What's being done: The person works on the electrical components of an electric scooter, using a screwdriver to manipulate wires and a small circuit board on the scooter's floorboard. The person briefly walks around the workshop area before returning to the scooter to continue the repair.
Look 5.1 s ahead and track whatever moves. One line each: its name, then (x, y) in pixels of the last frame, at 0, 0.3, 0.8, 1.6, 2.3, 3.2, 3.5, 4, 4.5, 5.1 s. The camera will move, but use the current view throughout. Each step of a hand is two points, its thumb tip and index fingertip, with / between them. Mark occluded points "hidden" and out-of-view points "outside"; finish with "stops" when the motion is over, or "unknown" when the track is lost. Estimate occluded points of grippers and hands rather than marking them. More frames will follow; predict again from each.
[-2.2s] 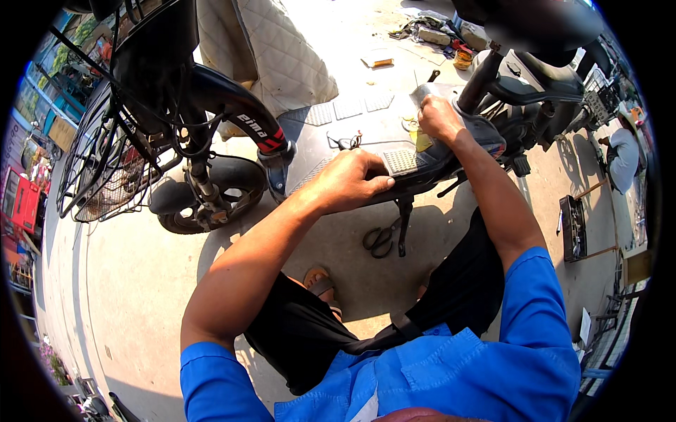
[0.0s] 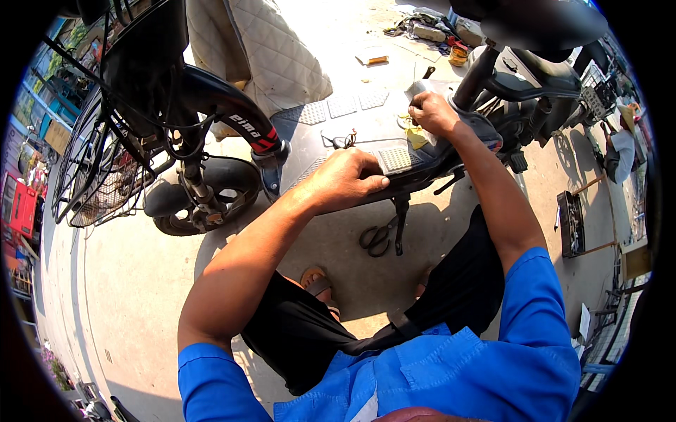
thin metal rod: (414, 84) (403, 92) (410, 90) (419, 94) (392, 111) (424, 92) (423, 91) (409, 91) (418, 86) (411, 88)
left hand: (386, 183)/(379, 179) (384, 184)/(377, 181) (386, 186)/(379, 181) (382, 182)/(377, 177) (377, 138)/(371, 137) (377, 148)/(373, 151) (377, 151)/(372, 153) (377, 153)/(373, 155) (380, 154)/(375, 155) (379, 158)/(376, 159)
right hand: (412, 110)/(416, 111) (406, 116)/(408, 114) (412, 116)/(414, 113) (410, 103)/(414, 101) (394, 107)/(390, 114) (415, 107)/(418, 109) (414, 111)/(417, 113) (406, 117)/(409, 115) (418, 109)/(421, 105) (411, 109)/(417, 108)

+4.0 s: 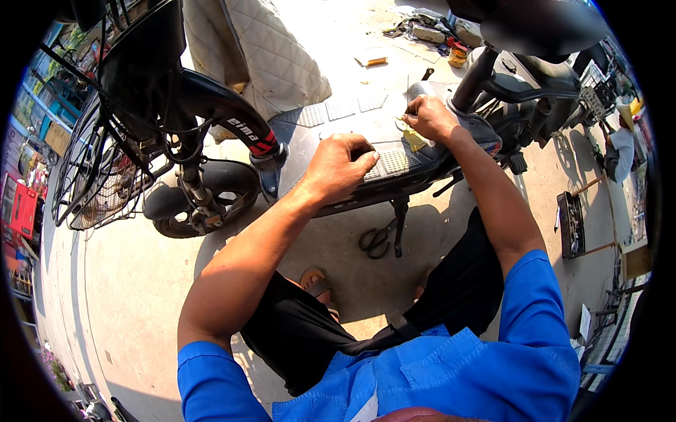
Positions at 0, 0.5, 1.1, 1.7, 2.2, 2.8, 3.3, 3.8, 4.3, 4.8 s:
left hand: (376, 155)/(371, 157) (379, 156)/(373, 158) (378, 161)/(375, 162) (375, 164)/(370, 164) (376, 166)/(370, 166) stops
right hand: (405, 119)/(408, 117) (417, 111)/(421, 106) (410, 111)/(416, 110) (419, 112)/(423, 110) (407, 117)/(410, 112) stops

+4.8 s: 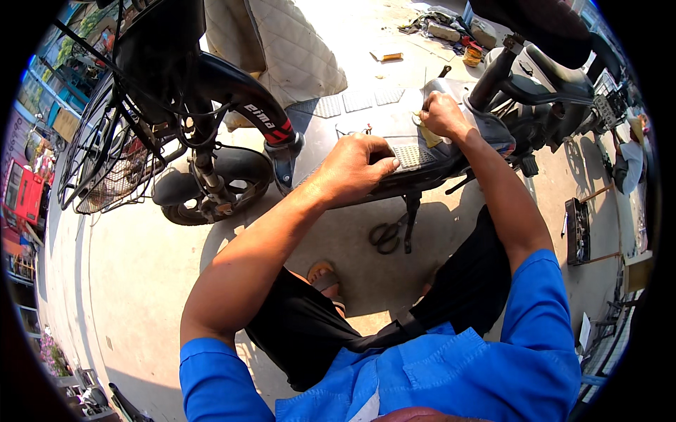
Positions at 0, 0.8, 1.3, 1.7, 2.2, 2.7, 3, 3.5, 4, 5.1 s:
thin metal rod: (425, 89) (413, 96) (419, 92) (430, 89) (428, 89) (429, 86) (437, 90) (437, 90) (430, 92) (327, 71)
left hand: (394, 165)/(389, 165) (395, 166)/(389, 167) (395, 166)/(390, 168) (395, 165)/(389, 167) (395, 165)/(390, 167) (394, 165)/(390, 166) (394, 165)/(390, 166) (379, 164)/(376, 162) (375, 158)/(373, 156) (335, 115)/(335, 111)
right hand: (423, 112)/(429, 111) (421, 115)/(423, 115) (420, 113)/(425, 113) (430, 111)/(434, 110) (427, 111)/(431, 110) (427, 111)/(432, 110) (431, 109)/(434, 111) (432, 106)/(437, 108) (423, 90)/(422, 98) (365, 127)/(370, 119)

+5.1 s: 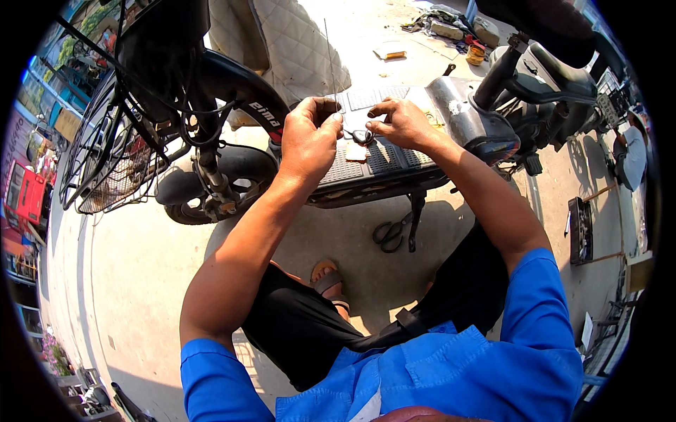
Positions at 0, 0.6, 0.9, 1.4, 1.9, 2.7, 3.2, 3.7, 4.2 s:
thin metal rod: (332, 69) (326, 67) (340, 68) (372, 70) (366, 70) (379, 72) (387, 74) (380, 73) (373, 73)
bunch of keys with orange tag: (361, 137) (384, 104) (449, 97) (453, 107) (446, 107) (431, 96) stops
left hand: (340, 113)/(339, 109) (342, 116)/(341, 114) (355, 120)/(353, 119) (375, 126)/(376, 123) (372, 126)/(372, 124) (380, 131)/(380, 127) (384, 131)/(384, 128) unknown
right hand: (369, 125)/(374, 117) (386, 94)/(387, 98) (442, 82)/(439, 82) (454, 110)/(444, 103) (450, 110)/(441, 107) (426, 101)/(428, 95) (427, 101)/(432, 94) (423, 101)/(435, 96) (428, 104)/(440, 103)

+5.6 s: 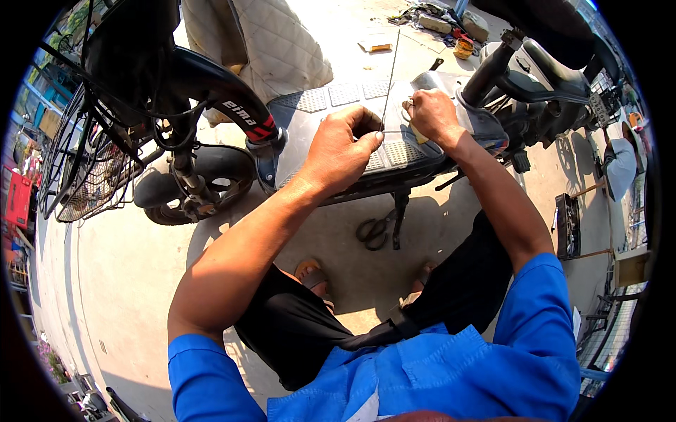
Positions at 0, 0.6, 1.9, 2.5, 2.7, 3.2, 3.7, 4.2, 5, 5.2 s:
thin metal rod: (391, 77) (384, 76) (377, 79) (383, 81) (389, 82) (388, 83) (386, 80) (390, 79) (381, 76) (376, 74)
bunch of keys with orange tag: (409, 104) (414, 99) (428, 91) (423, 94) (425, 93) (420, 97) (414, 100) (414, 104) (417, 99) (419, 97)
left hand: (379, 136)/(379, 131) (373, 133)/(372, 129) (366, 134)/(365, 130) (372, 137)/(371, 131) (376, 138)/(375, 132) (375, 137)/(374, 133) (373, 133)/(373, 129) (377, 135)/(376, 132) (367, 135)/(368, 131) (364, 135)/(364, 130)
right hand: (407, 100)/(419, 102) (407, 99)/(420, 102) (419, 87)/(430, 97) (415, 92)/(427, 102) (417, 91)/(426, 101) (411, 98)/(422, 104) (408, 99)/(419, 104) (410, 104)/(419, 104) (410, 99)/(420, 103) (411, 94)/(424, 100)

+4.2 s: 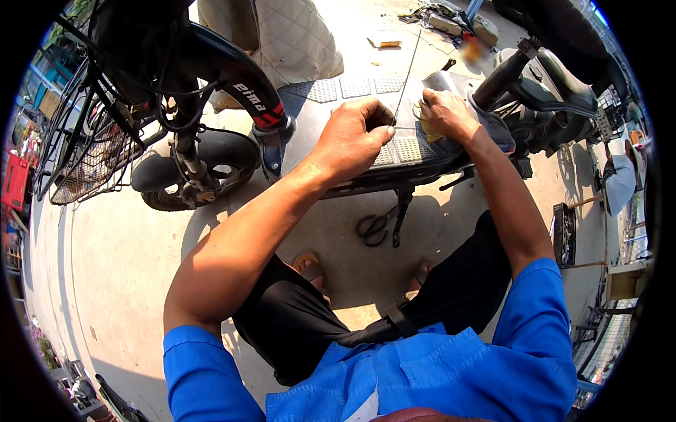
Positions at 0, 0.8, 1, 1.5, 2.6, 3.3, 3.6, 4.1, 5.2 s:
thin metal rod: (408, 75) (399, 71) stops
bunch of keys with orange tag: (425, 102) (428, 98) (431, 96) (438, 91) (425, 99) stops
right hand: (421, 102)/(429, 103) (421, 97)/(430, 102) (423, 92)/(434, 100) (429, 88)/(440, 98) (419, 98)/(428, 102) (423, 100)/(430, 106) (422, 100)/(431, 103) (419, 98)/(431, 105) (424, 98)/(430, 102)

